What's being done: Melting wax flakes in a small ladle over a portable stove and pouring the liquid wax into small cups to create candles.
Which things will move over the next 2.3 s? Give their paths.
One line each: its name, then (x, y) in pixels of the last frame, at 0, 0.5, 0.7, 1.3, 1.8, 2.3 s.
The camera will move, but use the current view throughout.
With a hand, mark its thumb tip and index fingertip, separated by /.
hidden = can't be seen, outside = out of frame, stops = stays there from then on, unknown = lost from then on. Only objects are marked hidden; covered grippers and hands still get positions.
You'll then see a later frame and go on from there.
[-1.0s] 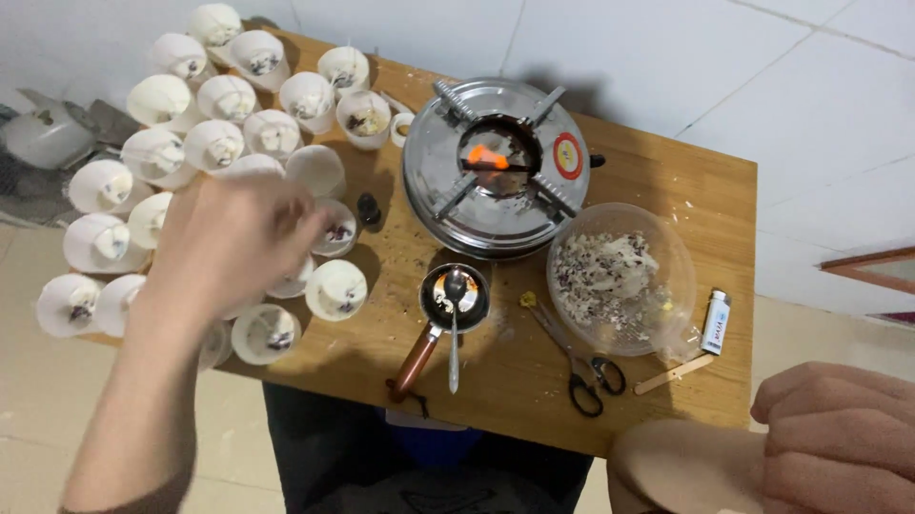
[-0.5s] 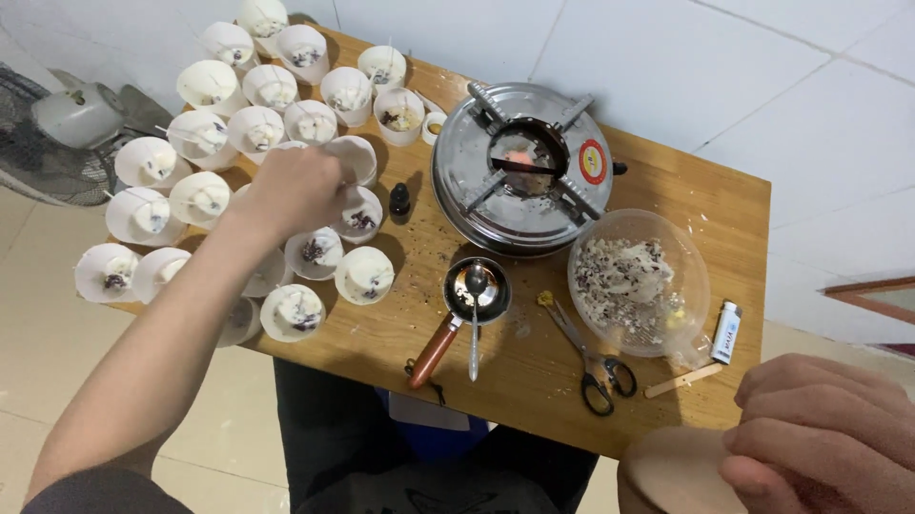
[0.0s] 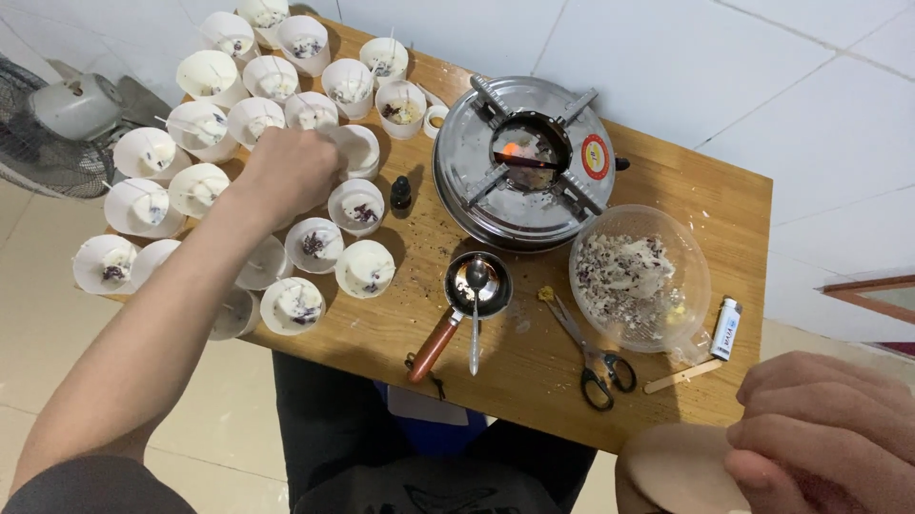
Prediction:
empty translucent white plastic cup: (355, 150) (350, 148) (347, 143) (343, 102) (566, 313) (544, 352)
left hand: (321, 166)/(317, 178) (339, 168)/(321, 178) (341, 171)/(324, 171) (346, 131)/(333, 131) (524, 311)/(526, 329) (470, 349)/(460, 319)
right hand: (730, 454)/(733, 426) (722, 449)/(728, 421) (719, 450)/(730, 423) (715, 434)/(726, 402) (539, 329)/(582, 244) (534, 394)/(582, 311)

